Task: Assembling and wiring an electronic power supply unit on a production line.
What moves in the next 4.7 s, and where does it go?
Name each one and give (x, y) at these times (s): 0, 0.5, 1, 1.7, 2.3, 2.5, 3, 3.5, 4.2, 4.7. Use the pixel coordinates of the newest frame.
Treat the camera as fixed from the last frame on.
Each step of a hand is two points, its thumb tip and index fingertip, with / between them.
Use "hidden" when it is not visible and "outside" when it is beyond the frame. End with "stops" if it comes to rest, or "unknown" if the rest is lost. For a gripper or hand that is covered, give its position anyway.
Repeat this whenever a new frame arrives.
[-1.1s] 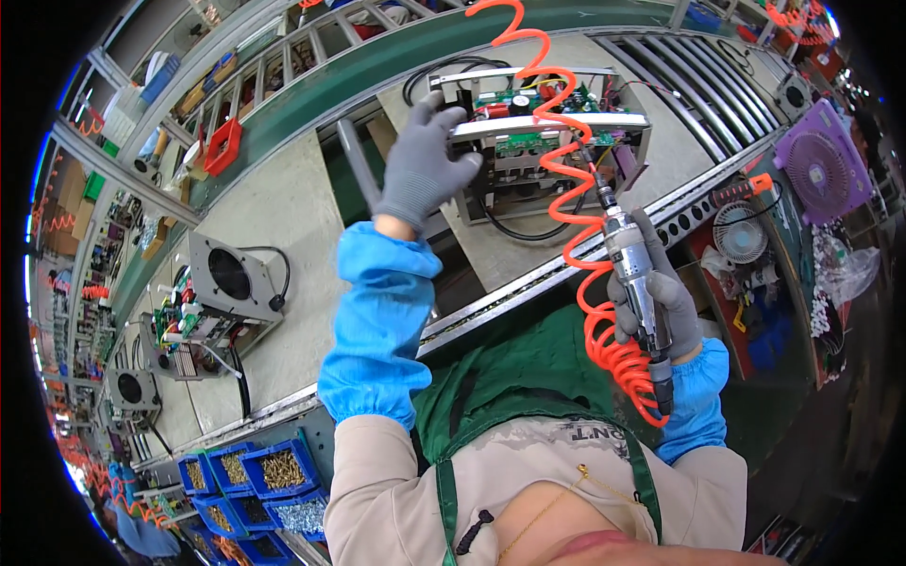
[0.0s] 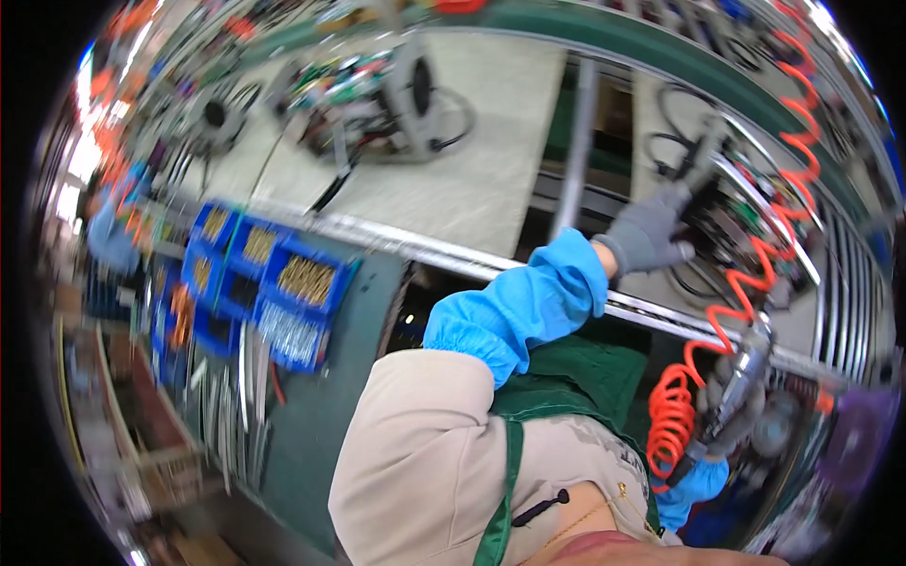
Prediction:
silver pneumatic screwdriver with orange coiled hose: (736, 385) (744, 372) (737, 372) (725, 369) (714, 375) (719, 369) stops
left hand: (687, 243)/(685, 194) (387, 259)/(385, 252) (263, 315)/(261, 312) (333, 226)/(330, 208) (807, 341)/(823, 318) (779, 252)/(793, 231) (768, 202)/(768, 204) (761, 211)/(758, 206) (756, 208)/(754, 204) (751, 215)/(757, 213)
right hand: (757, 380)/(735, 356) (757, 370)/(742, 338) (749, 374)/(738, 339) (733, 382)/(755, 328) (714, 379)/(746, 327) stops

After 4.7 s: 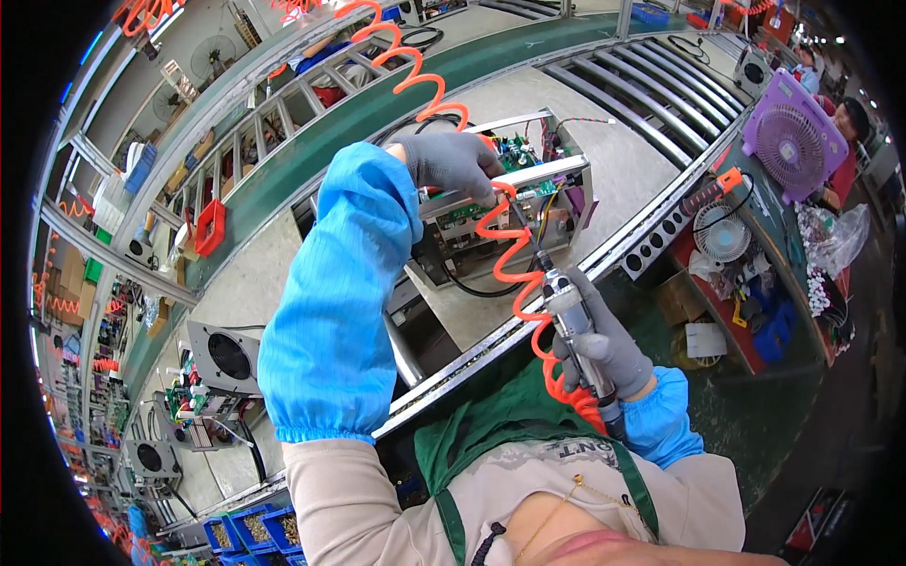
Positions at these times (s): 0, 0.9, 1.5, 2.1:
silver pneumatic screwdriver with orange coiled hose: (578, 330) (563, 352) (570, 342) (566, 343)
left hand: (481, 195)/(493, 179) (494, 195)/(486, 182) (499, 196)/(493, 177) (498, 189)/(501, 160)
right hand: (576, 349)/(568, 275) (548, 364)/(550, 276) (563, 361)/(554, 278) (559, 359)/(552, 275)

